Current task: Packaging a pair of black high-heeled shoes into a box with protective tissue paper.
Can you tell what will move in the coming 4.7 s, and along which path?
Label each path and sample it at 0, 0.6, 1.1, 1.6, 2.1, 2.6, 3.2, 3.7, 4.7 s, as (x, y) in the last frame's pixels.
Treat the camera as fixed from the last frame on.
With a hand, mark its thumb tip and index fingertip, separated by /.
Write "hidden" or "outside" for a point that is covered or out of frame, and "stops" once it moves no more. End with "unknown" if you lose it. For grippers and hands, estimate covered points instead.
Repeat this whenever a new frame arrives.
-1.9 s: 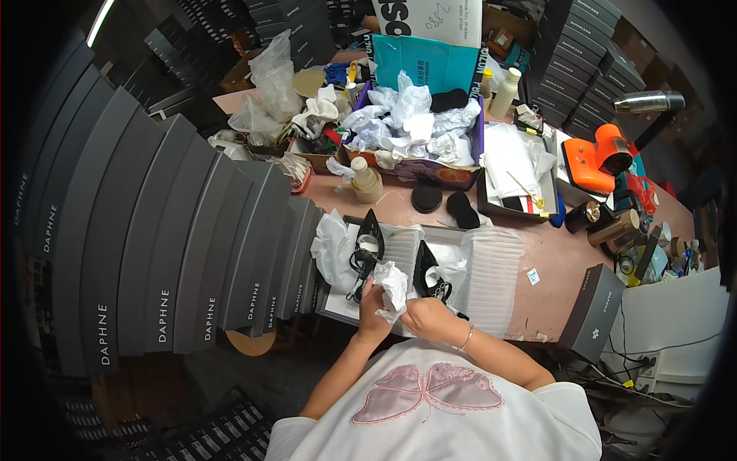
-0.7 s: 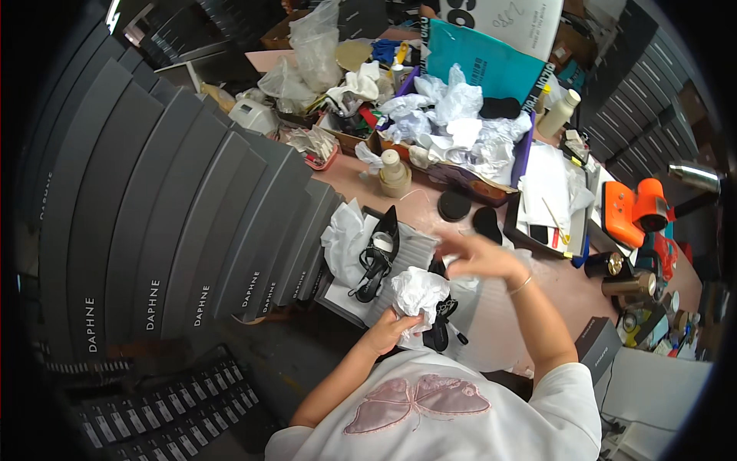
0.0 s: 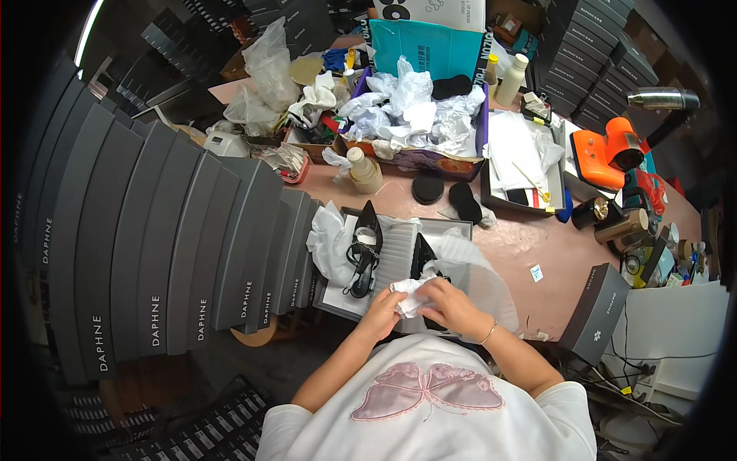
crumpled white paper wad: (410, 296) (417, 300) (455, 345) (443, 270) (426, 270) (434, 265) (440, 269) (455, 272) hidden
black high-heeled shoe: (424, 258) (424, 258) (436, 279) (439, 277) (420, 274) (436, 279) (445, 287) (455, 290) (439, 285)
left hand: (403, 294)/(409, 284) (414, 305)/(411, 287) (427, 283)/(424, 286) (433, 300)/(428, 280) (429, 301)/(417, 278) (431, 305)/(426, 278) (434, 311)/(433, 285) (436, 319)/(436, 285) (434, 288)/(418, 264)
right hand: (421, 315)/(417, 297) (429, 306)/(422, 287) (453, 350)/(450, 336) (445, 272)/(444, 261) (429, 271)/(435, 260) (440, 269)/(444, 253) (443, 272)/(447, 261) (449, 278)/(468, 221) (442, 284)/(449, 245)

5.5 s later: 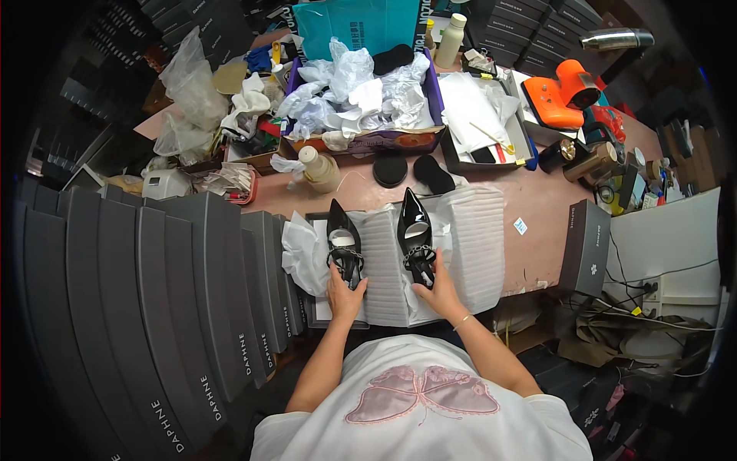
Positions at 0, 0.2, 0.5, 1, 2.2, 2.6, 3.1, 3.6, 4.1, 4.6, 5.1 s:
black high-heeled shoe: (416, 239) (417, 236) (440, 252) (441, 270) (441, 251) (441, 251) (441, 251) (441, 251) (441, 251) (441, 251) (427, 261)
black high-heeled shoe: (343, 243) (340, 247) (358, 265) (405, 275) (399, 259) (402, 251) (434, 245) (464, 248) (466, 245) (479, 234) (499, 234)
left hand: (364, 282)/(330, 263) (351, 284)/(327, 266) (353, 303)/(345, 276) (397, 313)/(399, 295) (393, 293)/(396, 278) (399, 292)/(405, 280) (445, 321)/(429, 275) (458, 322)/(449, 296) (444, 289)/(449, 289) (410, 274)/(415, 273) (384, 281)/(388, 278)
right hand: (418, 285)/(444, 249) (420, 281)/(445, 245) (451, 300)/(445, 265) (457, 308)/(440, 284) (439, 306)/(458, 262) (421, 292)/(417, 304) (450, 265)/(435, 260) (467, 264)/(437, 262) (469, 269)/(442, 267) (487, 257)/(474, 260) (435, 301)/(435, 292)

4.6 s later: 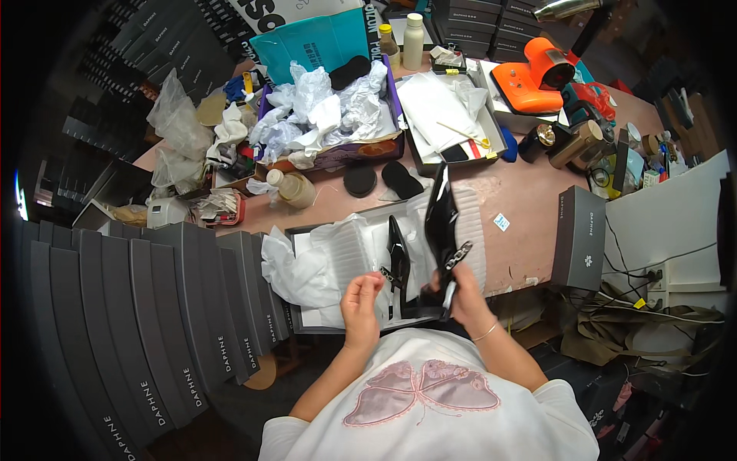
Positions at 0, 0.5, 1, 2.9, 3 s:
black high-heeled shoe: (443, 236) (475, 233) (475, 233) (486, 243) (485, 243)
white tissue paper sheet: (381, 244) (381, 244) (381, 244) (432, 245) (439, 236)
left hand: (369, 280)/(376, 278) (350, 287)/(355, 284) (350, 269)/(354, 265) (391, 245)/(391, 249) (380, 247)/(381, 252)
right hand: (453, 259)/(441, 263) (415, 305)/(415, 295) (414, 310)/(410, 291) (515, 256)/(488, 261) (518, 255)/(491, 257)

